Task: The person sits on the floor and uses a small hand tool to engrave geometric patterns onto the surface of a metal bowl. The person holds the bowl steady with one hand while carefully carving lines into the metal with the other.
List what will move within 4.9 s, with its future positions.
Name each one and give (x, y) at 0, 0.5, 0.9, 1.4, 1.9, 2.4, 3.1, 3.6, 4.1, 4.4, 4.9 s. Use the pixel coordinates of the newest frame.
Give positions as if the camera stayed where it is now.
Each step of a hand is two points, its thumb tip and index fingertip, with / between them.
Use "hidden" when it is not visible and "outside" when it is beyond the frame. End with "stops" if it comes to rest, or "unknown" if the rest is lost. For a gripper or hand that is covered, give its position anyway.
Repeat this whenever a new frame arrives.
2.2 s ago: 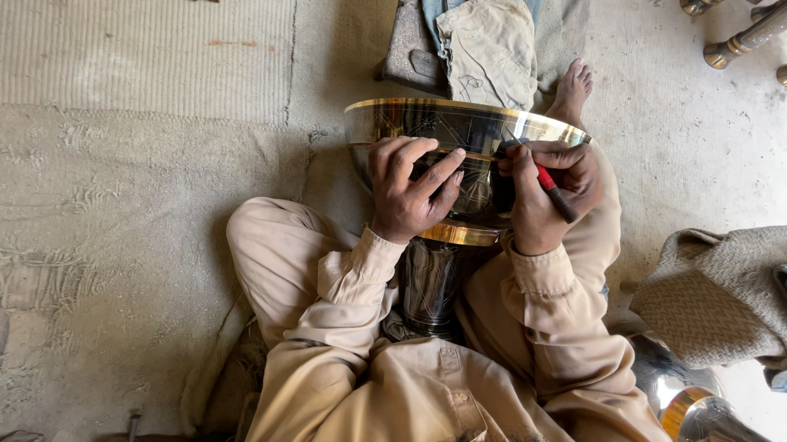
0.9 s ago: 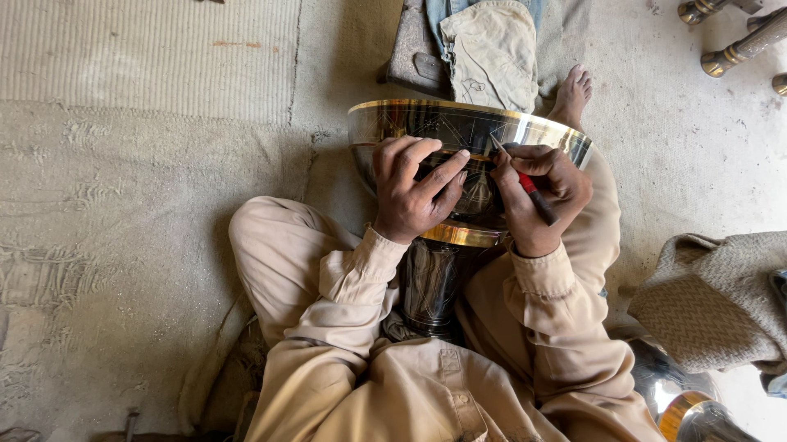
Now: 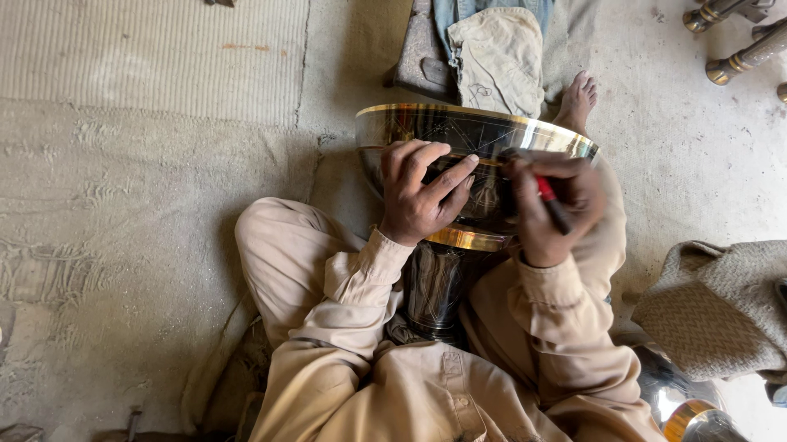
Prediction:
red-handled engraving tool: (544, 188) (572, 156) (568, 145) (569, 143) (578, 146) (588, 159) (593, 178) (595, 188) hidden hidden hidden
left hand: (467, 176)/(474, 157) (468, 178)/(476, 159) (466, 179)/(474, 160) (462, 178)/(472, 159) (465, 178)/(474, 160) (465, 177)/(475, 159) (463, 176)/(474, 157) (464, 176)/(474, 157) (452, 176)/(462, 159) stops
right hand: (529, 165)/(535, 168) (544, 145)/(557, 143) (539, 137)/(553, 137) (538, 135)/(549, 128) (546, 141)/(559, 133) (555, 148)/(568, 149) (567, 170)/(574, 173) (570, 171)/(576, 174) (603, 217)/(618, 214) (601, 201)/(616, 197) (605, 217)/(625, 217)

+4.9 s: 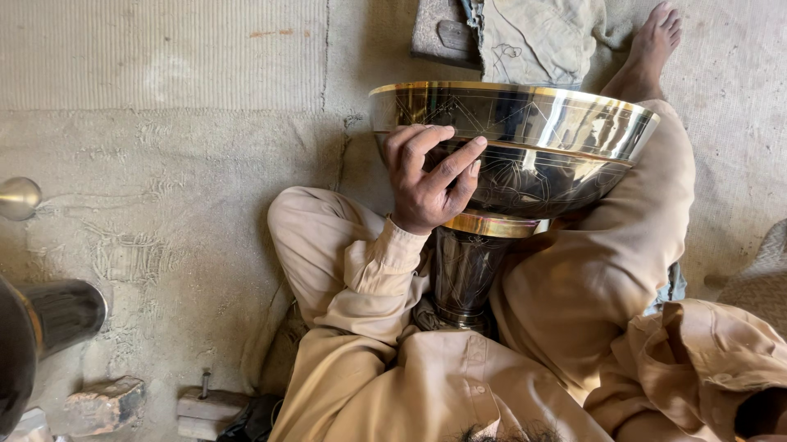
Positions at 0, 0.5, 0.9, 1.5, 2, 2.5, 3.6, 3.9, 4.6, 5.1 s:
red-handled engraving tool: hidden (709, 200) (612, 141) (611, 119) (615, 121) (615, 129) (613, 139) (616, 143) (634, 159) (585, 170)
right hand: (645, 207)/(669, 207) (646, 168)/(672, 163) (575, 127)/(601, 127) (569, 109)/(592, 107) (573, 114)/(591, 115) (573, 124)/(594, 126) (572, 135)/(595, 132) (577, 138)/(597, 134) (592, 144)/(613, 148) (566, 145)/(581, 149)

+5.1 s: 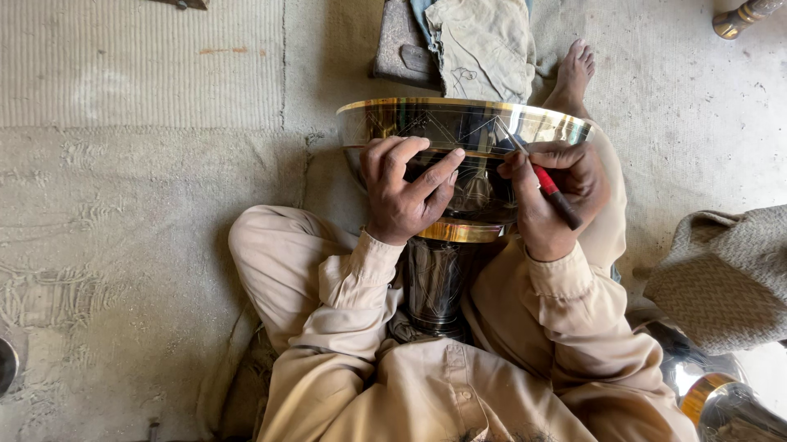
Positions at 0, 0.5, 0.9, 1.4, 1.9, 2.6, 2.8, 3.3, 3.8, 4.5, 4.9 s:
red-handled engraving tool: (541, 177) (540, 170) (540, 172) (528, 178) (506, 190) (630, 128) (609, 137) (603, 133) (578, 135) (610, 166) (608, 168)
left hand: (449, 170)/(461, 154) (452, 170)/(464, 152) (452, 168)/(465, 153) (452, 169)/(467, 151) (452, 168)/(467, 150) (444, 168)/(457, 151) (442, 168)/(457, 152) (439, 165)/(441, 149) (458, 170)/(456, 150) (477, 179)/(482, 150) (482, 179)/(489, 150)
right hand: (524, 156)/(536, 159) (520, 143)/(530, 155) (517, 147)/(525, 158) (505, 153)/(514, 166) (487, 171)/(498, 178) (609, 95)/(600, 93) (582, 114)/(568, 118) (571, 114)/(563, 118) (556, 107)/(557, 104) (594, 153)/(595, 154) (597, 149)/(599, 159)

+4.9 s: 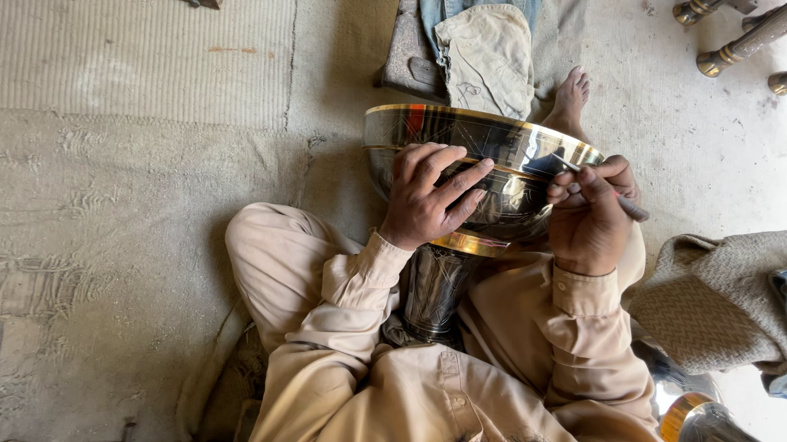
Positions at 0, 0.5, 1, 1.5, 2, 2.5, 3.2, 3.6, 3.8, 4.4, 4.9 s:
red-handled engraving tool: (600, 187) (556, 187) (556, 187) (542, 191) (527, 196) (521, 199) (564, 184) (578, 160) (572, 158) (572, 154) (581, 158)
right hand: (591, 169)/(592, 178) (542, 159)/(551, 166) (539, 159)/(547, 169) (526, 166)/(533, 177) (511, 176)/(520, 183) (507, 180)/(516, 188) (544, 158)/(556, 162) (545, 153)/(555, 145) (542, 150)/(554, 146) (541, 145)/(556, 142) (549, 149)/(558, 151)

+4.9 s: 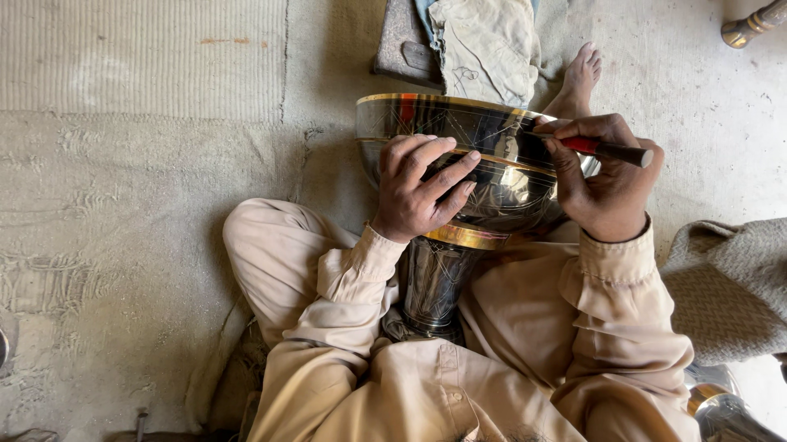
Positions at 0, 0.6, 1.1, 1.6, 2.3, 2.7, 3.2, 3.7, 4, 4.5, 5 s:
red-handled engraving tool: (585, 145) (591, 154) (598, 166) (602, 174) (573, 156) (576, 147) (583, 148) (587, 159) (589, 163) stops
right hand: (551, 135)/(561, 137) (558, 144)/(569, 142) (568, 158)/(578, 155) (573, 163)/(580, 165) (540, 142)/(553, 138) (545, 140)/(556, 134) (550, 141)/(560, 137) (557, 148)/(566, 144) (558, 154)/(568, 150) (559, 158)/(568, 156) (553, 157)/(563, 153)

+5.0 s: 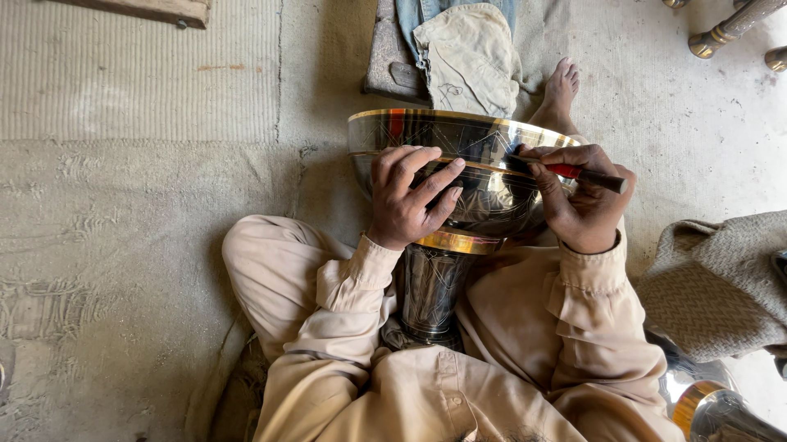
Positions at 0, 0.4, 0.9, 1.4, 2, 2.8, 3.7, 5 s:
black and gold metal pedestal bowl: (460, 206) (461, 206) (461, 205) (461, 206) (460, 206) (460, 205) (462, 205) (434, 201)
red-handled engraving tool: (568, 171) (571, 172) (582, 181) (593, 175) (536, 184) (531, 186) (515, 191) (630, 190)
left hand: (458, 187)/(460, 162) (460, 187)/(461, 162) (460, 186)/(462, 161) (461, 187)/(463, 160) (461, 186)/(462, 161) (462, 185)/(464, 160) (462, 184)/(466, 159) (385, 170)/(381, 145)
right hand: (538, 163)/(547, 159) (540, 164)/(548, 162) (553, 163)/(564, 167) (562, 158)/(577, 158) (515, 161)/(525, 166) (509, 159)/(518, 171) (491, 170)/(503, 177) (617, 162)/(626, 176)

